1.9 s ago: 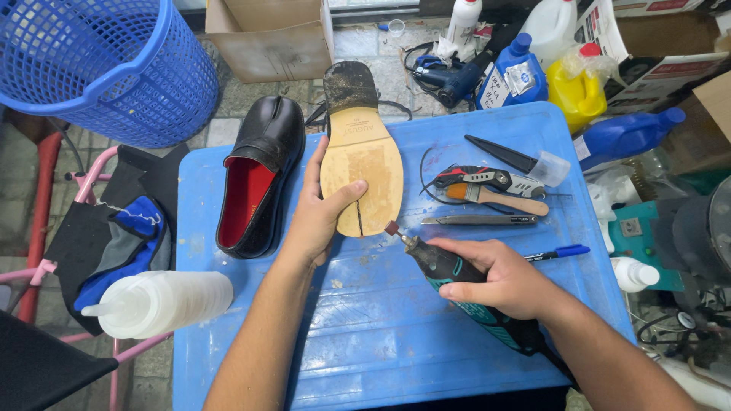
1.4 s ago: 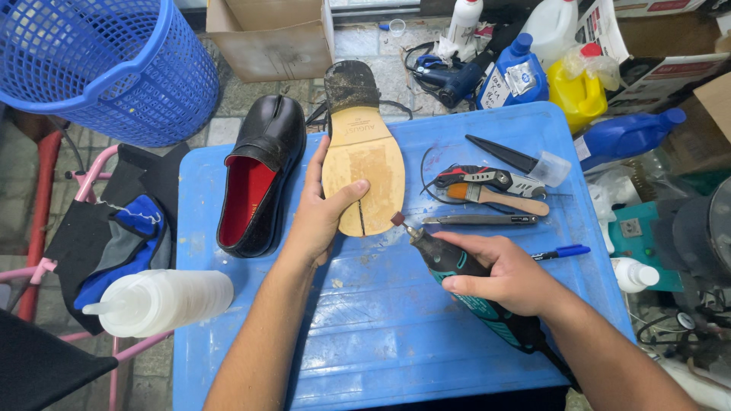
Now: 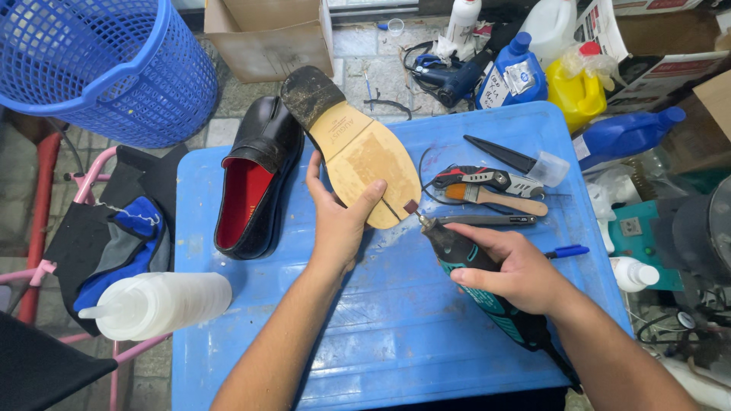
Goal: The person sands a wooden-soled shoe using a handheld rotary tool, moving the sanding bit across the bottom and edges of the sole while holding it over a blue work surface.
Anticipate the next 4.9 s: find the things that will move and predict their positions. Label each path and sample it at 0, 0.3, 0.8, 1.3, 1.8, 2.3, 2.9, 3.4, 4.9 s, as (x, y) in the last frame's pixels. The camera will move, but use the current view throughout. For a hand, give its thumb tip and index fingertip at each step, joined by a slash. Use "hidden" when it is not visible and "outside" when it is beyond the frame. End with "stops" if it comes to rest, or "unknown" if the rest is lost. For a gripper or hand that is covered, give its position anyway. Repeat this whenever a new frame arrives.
black loafer with tan sole: (353, 148) (354, 149) (354, 148) (357, 147) (355, 159) (355, 141) (386, 151) (392, 154) (375, 163)
teal and black rotary tool: (483, 283) (482, 283) (482, 284) (494, 278) (489, 277) (500, 277) (503, 282) (505, 284) (460, 284)
left hand: (380, 185)/(321, 152) (382, 184)/(322, 152) (383, 184)/(324, 152) (379, 185)/(325, 147) (344, 182)/(330, 151) (315, 162)/(340, 162) (338, 179)/(363, 165) (339, 187)/(362, 164) (353, 184)/(350, 146)
right hand: (458, 277)/(442, 233) (456, 278)/(441, 236) (453, 278)/(438, 238) (479, 274)/(462, 220) (473, 280)/(450, 229) (509, 276)/(457, 232) (518, 285)/(460, 238) (517, 289)/(460, 241) (444, 283)/(426, 232)

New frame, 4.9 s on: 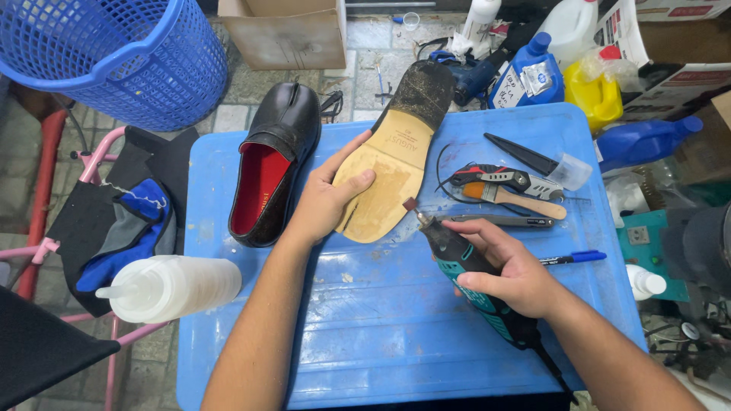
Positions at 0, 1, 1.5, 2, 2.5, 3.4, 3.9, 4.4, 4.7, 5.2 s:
teal and black rotary tool: (476, 282) (464, 283) (466, 283) (469, 284) (473, 281) (474, 280) (471, 283) (470, 284) (466, 290) (463, 291)
right hand: (461, 280)/(444, 227) (452, 275)/(433, 227) (453, 274)/(433, 226) (457, 280)/(433, 228) (459, 273)/(438, 219) (458, 276)/(440, 223) (454, 279)/(436, 226) (453, 280)/(434, 228) (448, 287)/(428, 234) (445, 290)/(425, 236)

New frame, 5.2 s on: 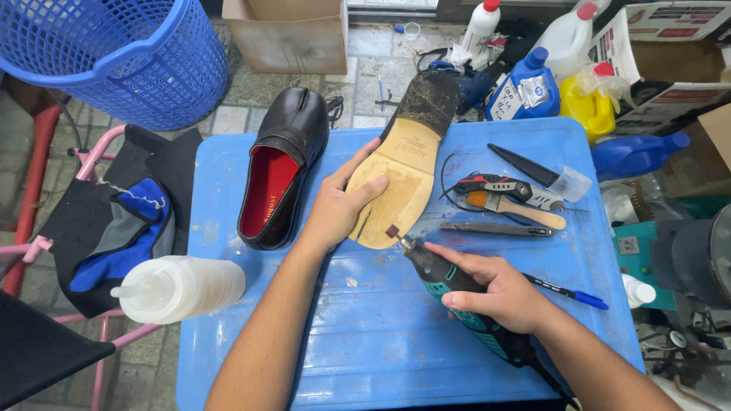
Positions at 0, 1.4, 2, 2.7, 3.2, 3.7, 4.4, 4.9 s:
teal and black rotary tool: (466, 301) (499, 263) (495, 271) (473, 298) (467, 300) (476, 295) (461, 312) (460, 311)
right hand: (449, 300)/(429, 246) (453, 275)/(461, 228) (474, 279)/(458, 231) (468, 277)/(436, 244) (457, 281)/(427, 248) (460, 277)/(433, 242) (442, 295)/(415, 261) (440, 297)/(415, 261)

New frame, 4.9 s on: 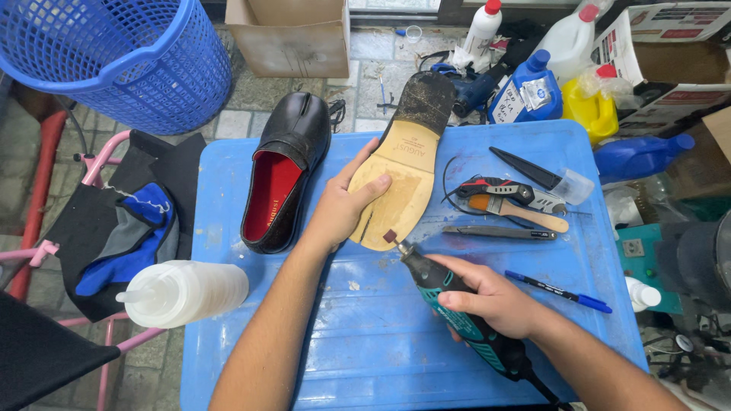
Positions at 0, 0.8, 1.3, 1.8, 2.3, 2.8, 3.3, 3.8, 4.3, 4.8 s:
teal and black rotary tool: (463, 312) (480, 302) (477, 308) (480, 305) (474, 309) (468, 313) (464, 315) (478, 304) (472, 308) (470, 308)
right hand: (442, 298)/(417, 262) (465, 288)/(440, 247) (459, 291)/(433, 255) (462, 290)/(434, 251) (456, 292)/(428, 255) (450, 296)/(422, 262) (444, 301)/(417, 266) (458, 297)/(433, 258) (447, 301)/(424, 265) (446, 303)/(422, 264)

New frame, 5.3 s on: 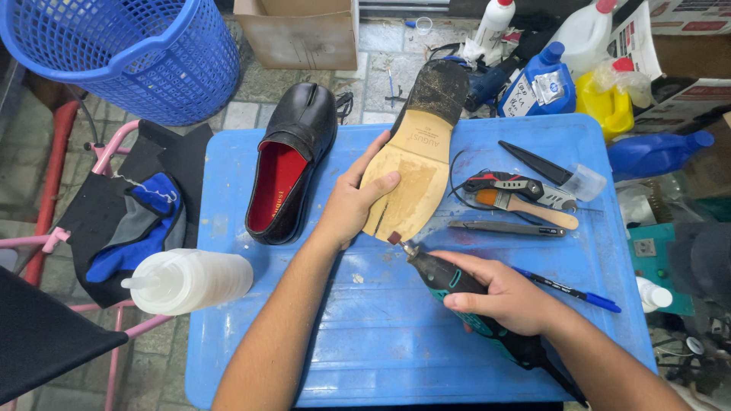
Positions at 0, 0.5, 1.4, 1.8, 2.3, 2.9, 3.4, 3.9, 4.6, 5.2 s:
teal and black rotary tool: (474, 306) (480, 299) (479, 302) (483, 302) (480, 305) (480, 307) (489, 299) (494, 296) (510, 280) (504, 265)
right hand: (449, 301)/(426, 259) (458, 292)/(437, 252) (455, 295)/(435, 251) (459, 295)/(438, 254) (458, 300)/(435, 259) (457, 298)/(434, 259) (466, 290)/(444, 248) (470, 287)/(451, 243) (499, 261)/(478, 219) (500, 258)/(472, 214)

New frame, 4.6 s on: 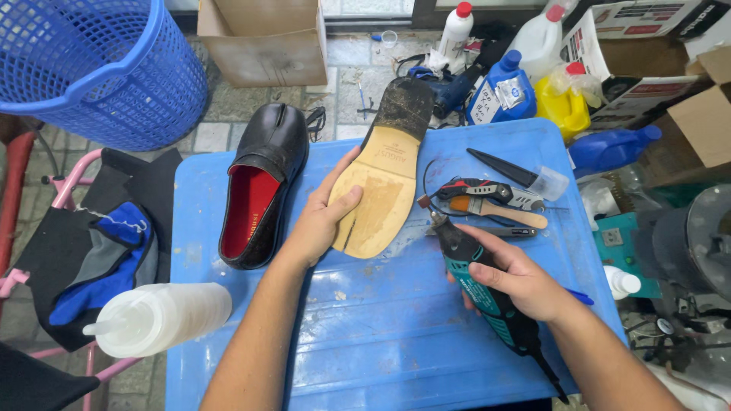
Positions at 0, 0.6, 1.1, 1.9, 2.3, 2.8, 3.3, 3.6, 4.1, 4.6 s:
black loafer with tan sole: (385, 168) (392, 180) (391, 183) (393, 188) (394, 189) (393, 187) (393, 181) stops
teal and black rotary tool: (484, 285) (477, 272) (460, 289) (465, 294) (466, 293) (455, 306) (472, 290) (468, 292) (468, 290) (460, 300)
left hand: (362, 188)/(359, 150) (359, 198)/(367, 162) stops
right hand: (472, 268)/(452, 227) (473, 266)/(444, 224) (458, 293)/(435, 235) (459, 291)/(434, 238) (460, 289)/(436, 236) (448, 304)/(421, 253) (464, 288)/(441, 235) (459, 287)/(437, 235) (457, 288)/(436, 236) (451, 302)/(427, 249)

